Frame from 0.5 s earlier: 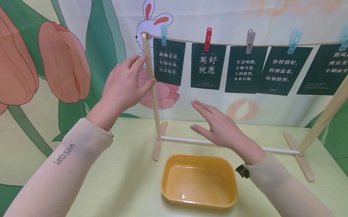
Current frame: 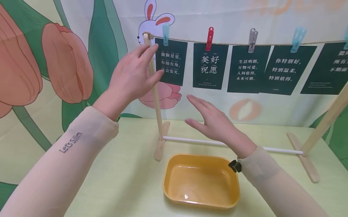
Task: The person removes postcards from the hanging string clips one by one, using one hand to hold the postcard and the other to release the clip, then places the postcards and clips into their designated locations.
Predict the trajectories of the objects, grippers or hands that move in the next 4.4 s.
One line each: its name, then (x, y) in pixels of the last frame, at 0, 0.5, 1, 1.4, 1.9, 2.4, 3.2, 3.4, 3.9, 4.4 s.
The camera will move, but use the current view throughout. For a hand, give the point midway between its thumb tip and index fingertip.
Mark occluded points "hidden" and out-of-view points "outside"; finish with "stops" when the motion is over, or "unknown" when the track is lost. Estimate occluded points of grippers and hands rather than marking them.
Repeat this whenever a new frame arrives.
left hand: (158, 65) (162, 54) (167, 46) (171, 41) (172, 40) (169, 37) (166, 34) stops
right hand: (182, 109) (177, 103) (178, 98) (180, 96) (180, 92) (175, 90) stops

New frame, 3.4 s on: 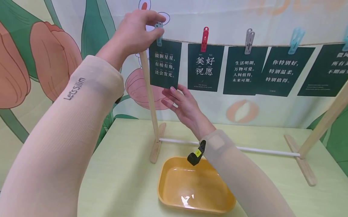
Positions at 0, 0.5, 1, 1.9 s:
light blue clothespin: (159, 34) (160, 36) (160, 37) (158, 27)
left hand: (161, 34) (161, 34) (160, 36) (158, 27)

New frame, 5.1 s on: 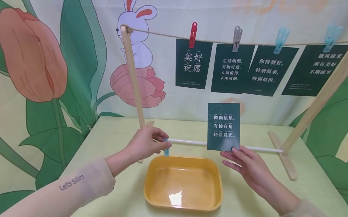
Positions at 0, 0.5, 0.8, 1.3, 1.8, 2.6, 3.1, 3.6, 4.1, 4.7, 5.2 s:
light blue clothespin: (166, 148) (167, 161) (168, 167) (168, 177) (167, 181) (165, 184) (163, 184) (161, 185) (162, 180) stops
green postcard reading 做颗星星: (223, 127) (230, 137) (234, 143) (239, 154) (242, 167) (241, 181) (243, 184) stops
left hand: (166, 139) (167, 151) (168, 156) (168, 166) (165, 168) (164, 167) (162, 164) (163, 164) (164, 164) (167, 156) (172, 141)
right hand: (218, 142) (225, 151) (229, 155) (233, 164) (236, 177) (239, 189) (241, 192) (247, 190) (249, 192) (241, 181) (228, 167)

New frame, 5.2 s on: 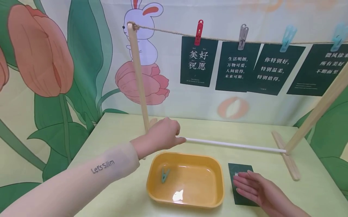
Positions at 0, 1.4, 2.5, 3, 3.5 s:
left hand: (175, 138) (186, 85) (193, 37) (193, 27) (195, 30)
right hand: (230, 165) (208, 137) (194, 110) (191, 101) (190, 94)

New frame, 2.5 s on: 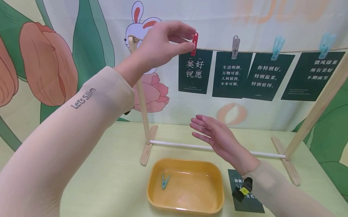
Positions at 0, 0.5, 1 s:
left hand: (189, 48) (189, 39) (191, 42)
right hand: (192, 116) (189, 107) (188, 101)

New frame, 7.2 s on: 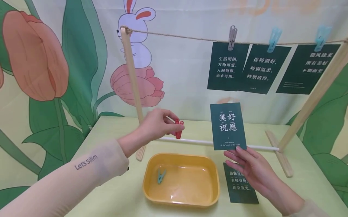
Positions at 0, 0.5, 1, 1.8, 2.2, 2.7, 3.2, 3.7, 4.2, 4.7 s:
red clothespin: (179, 130) (177, 151) (175, 161) (174, 172) (172, 176) (171, 176) (169, 179) (167, 178) stops
green postcard reading 美好祝愿: (228, 127) (228, 139) (231, 150) (237, 163) (239, 171) (239, 176) (239, 179) (242, 183) (241, 182) (240, 181)
left hand: (177, 124) (175, 144) (173, 154) (170, 166) (168, 167) (167, 166) (166, 167) (166, 168) (166, 164) (166, 164)
right hand: (222, 142) (224, 151) (226, 159) (232, 171) (235, 176) (236, 181) (237, 186) (239, 192) stops

